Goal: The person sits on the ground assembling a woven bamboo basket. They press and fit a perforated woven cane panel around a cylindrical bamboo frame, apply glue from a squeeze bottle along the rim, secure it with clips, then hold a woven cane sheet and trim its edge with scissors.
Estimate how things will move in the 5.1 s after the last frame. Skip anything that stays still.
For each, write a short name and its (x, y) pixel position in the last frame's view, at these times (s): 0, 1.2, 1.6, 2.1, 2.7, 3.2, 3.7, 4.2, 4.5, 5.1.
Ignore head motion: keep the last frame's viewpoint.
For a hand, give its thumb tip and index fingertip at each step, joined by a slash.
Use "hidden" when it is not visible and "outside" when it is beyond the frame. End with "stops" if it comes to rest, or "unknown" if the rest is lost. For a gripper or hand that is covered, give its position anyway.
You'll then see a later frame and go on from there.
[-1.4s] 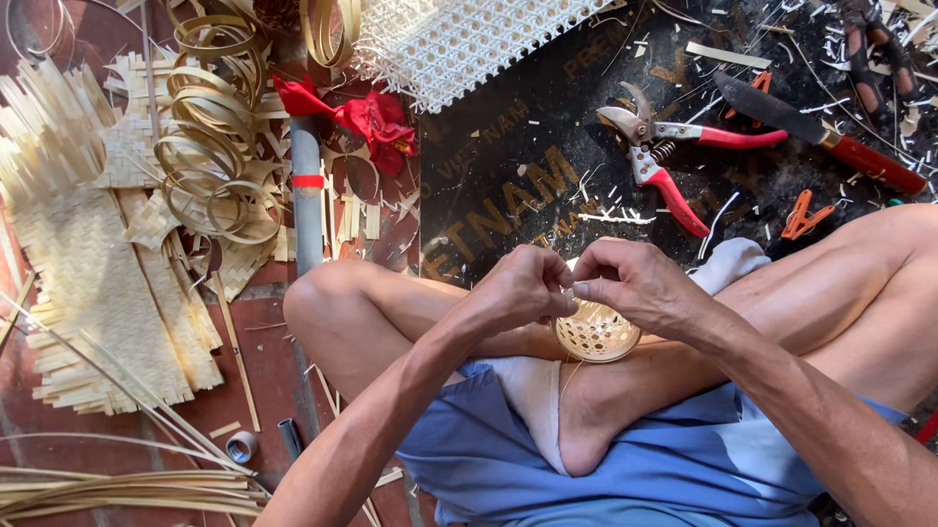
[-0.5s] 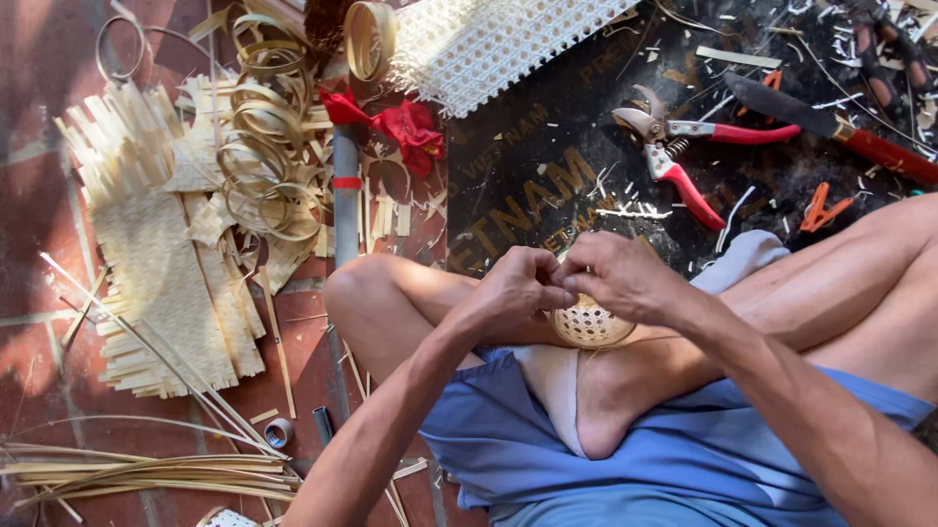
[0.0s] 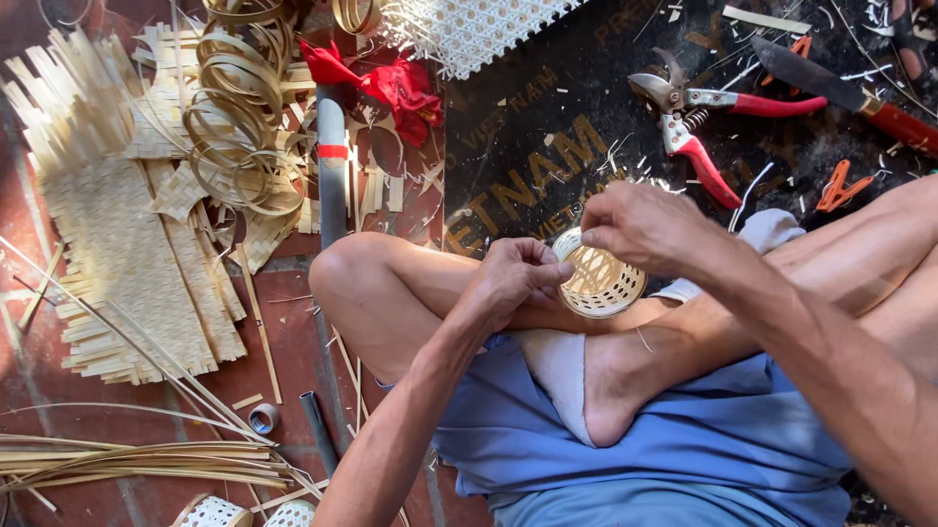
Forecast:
small woven bamboo basket: (598, 274) (596, 264) (606, 275) (602, 281) (606, 250) (602, 255) (611, 267) (612, 276) stops
thin bamboo strip: (639, 334) (759, 128) (769, 116) (765, 304) (716, 78) (703, 102) (670, 122) hidden hidden hidden
left hand: (570, 268)/(556, 272) (579, 282)/(573, 281) (574, 278)/(564, 282) (575, 256)/(566, 259) (575, 255)/(569, 260) (586, 275)/(579, 265) (585, 279)/(574, 274) (585, 289)/(573, 278) (593, 246)/(586, 248) (584, 271)/(578, 270)
right hand: (585, 241)/(590, 236) (569, 262)/(570, 253) (590, 239)/(600, 218) (589, 245)/(595, 243) (572, 184)/(573, 178) (575, 254)/(580, 257) (600, 250)/(596, 244) (602, 245)/(608, 240) (603, 235)/(606, 235) (617, 242)/(615, 240)

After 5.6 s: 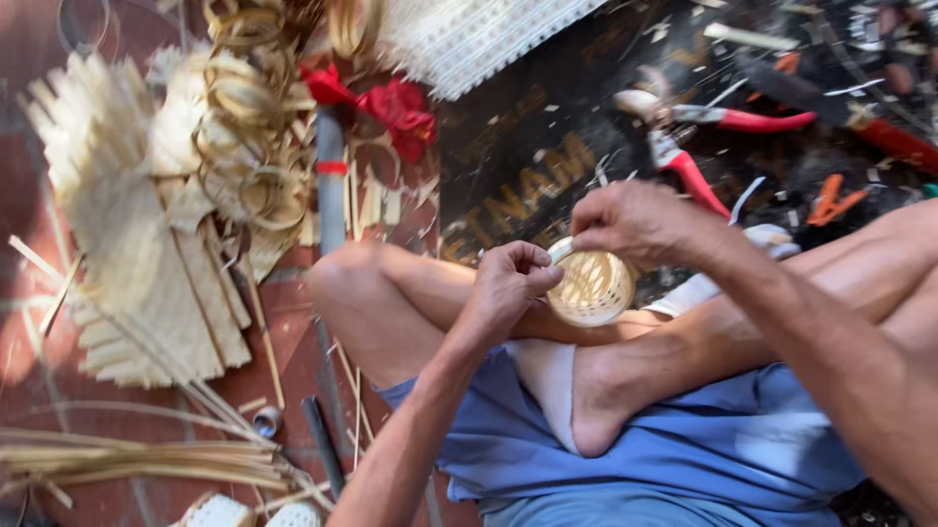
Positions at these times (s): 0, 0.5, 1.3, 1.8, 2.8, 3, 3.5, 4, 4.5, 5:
small woven bamboo basket: (589, 284) (592, 289) (591, 298) (594, 298) (595, 305) (595, 291) (594, 296) (602, 297) (596, 298) (598, 303)
thin bamboo strip: hidden hidden (765, 301) (740, 293) hidden hidden (682, 209) (663, 204) (741, 271) (723, 254)
left hand: (564, 268)/(553, 268) (559, 288)/(550, 288) (573, 309)/(561, 305) (585, 301)/(565, 301) (588, 307)/(570, 302) (587, 282)/(565, 284) (574, 315)/(568, 315) (574, 309)/(563, 307) (575, 316)/(562, 314) (564, 283)/(548, 276)
right hand: (574, 249)/(578, 242) (598, 232)/(610, 224) (595, 277)/(605, 270) (596, 283)/(600, 277) (603, 297)/(599, 283) (587, 256)/(586, 241) (578, 304)/(574, 303) (594, 305)/(580, 290) (591, 281)/(602, 274) (582, 283)/(600, 276)

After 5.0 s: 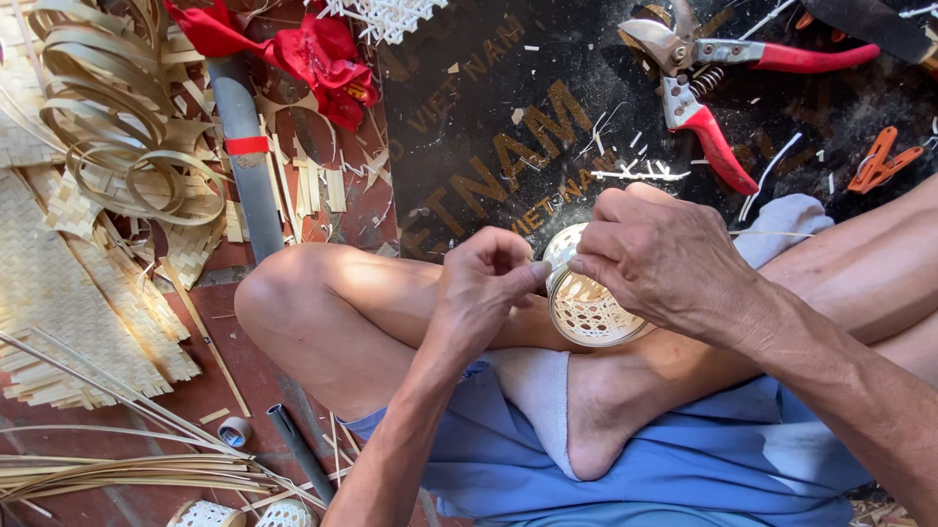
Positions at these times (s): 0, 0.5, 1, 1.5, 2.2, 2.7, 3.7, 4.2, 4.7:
small woven bamboo basket: (595, 291) (595, 287) (602, 287) (604, 288) (574, 425) (593, 423) (613, 441) (615, 454) (614, 454)
thin bamboo strip: (755, 233) (748, 245) (593, 247) (674, 198) (580, 331) (588, 345) hidden hidden hidden
left hand: (553, 267)/(533, 257) (563, 287)/(558, 264) (569, 284)/(565, 275) (564, 301)/(565, 278) (517, 413)/(525, 402) (536, 407)/(545, 397) (579, 452)/(571, 436) (584, 471)/(578, 451) (585, 461)/(579, 446)
right hand: (576, 270)/(598, 260) (582, 267)/(596, 257) (640, 237)/(660, 235) (645, 264)/(656, 220) (614, 400)/(607, 360) (665, 373)/(661, 338) (656, 414)/(649, 392) (673, 440)/(651, 406) (652, 432)/(660, 415)

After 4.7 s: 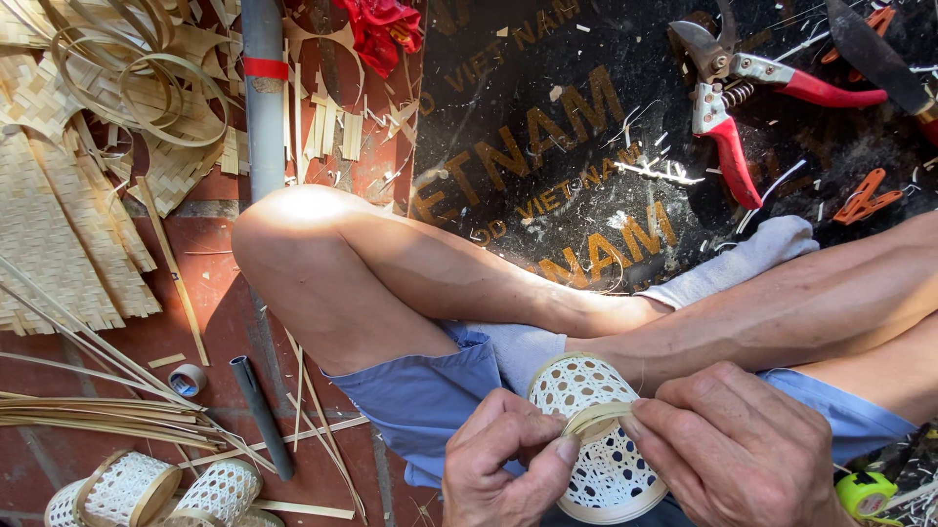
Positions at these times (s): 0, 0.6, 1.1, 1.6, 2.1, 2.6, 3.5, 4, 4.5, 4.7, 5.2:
small woven bamboo basket: (598, 438) (613, 428) (626, 473) (630, 470) (626, 465) (612, 466) (600, 463) (588, 348) (568, 234) stops
left hand: (567, 443)/(563, 429) (592, 457)/(583, 445) (592, 467)/(588, 455) (587, 469)/(580, 454) (592, 465)/(584, 454) (603, 521)/(582, 486) (582, 508)/(561, 477) (549, 421)/(531, 405) (541, 269)/(534, 243) (542, 275)/(536, 245) (552, 272)/(546, 236)
right hand: (638, 420)/(650, 404) (632, 426)/(651, 439) (697, 475)/(679, 438) (655, 455)/(644, 443) (635, 460)/(638, 440) (628, 508)/(629, 488) (603, 497)/(594, 480) (582, 448)/(577, 406) (529, 249)/(529, 243) (527, 253)/(529, 247) (539, 226)/(543, 226)

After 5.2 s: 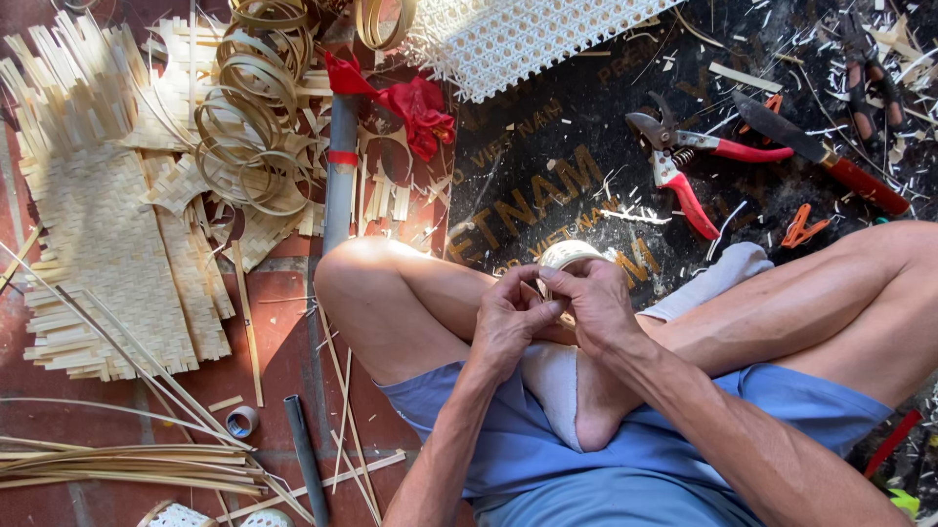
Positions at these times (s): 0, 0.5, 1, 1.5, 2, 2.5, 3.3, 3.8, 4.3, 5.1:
small woven bamboo basket: (572, 275) (588, 296) (594, 296) (589, 295) (586, 290) (590, 285) (602, 299) (612, 391) (602, 406) (561, 386)
left hand: (561, 306)/(553, 278) (553, 297)/(558, 261) (570, 290)/(566, 263) (556, 288)/(555, 267) (549, 291)/(568, 248) (555, 287)/(575, 243) (582, 313)/(580, 292) (578, 412)/(615, 398) (562, 412)/(577, 379) (505, 342)/(507, 336)
right hand: (547, 271)/(549, 272) (643, 262)/(634, 241) (612, 277)/(594, 254) (603, 287)/(589, 251) (614, 279)/(599, 251) (591, 338)/(594, 331) (633, 310)/(641, 290) (644, 410)/(616, 388) (622, 379)/(622, 376) (550, 308)/(562, 303)

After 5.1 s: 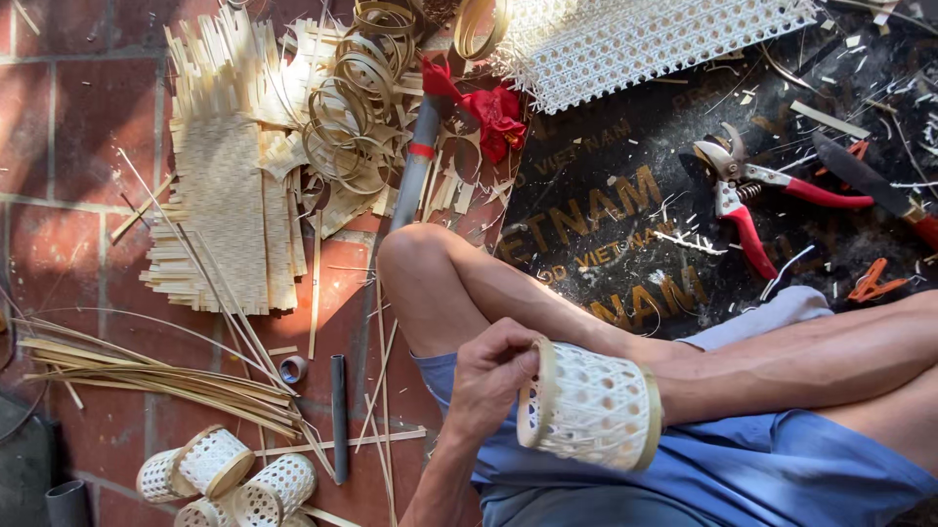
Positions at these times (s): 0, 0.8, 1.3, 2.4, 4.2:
small woven bamboo basket: (589, 405) (621, 390) (631, 390) (632, 333) (691, 326)
left hand: (541, 351)/(545, 346) (604, 372)/(603, 351) (608, 366)/(607, 337) (666, 353)/(593, 290) (689, 360)/(673, 286)
right hand: (592, 330)/(605, 327) (649, 371)/(653, 359) (649, 365)/(653, 346) (687, 373)/(684, 331) outside

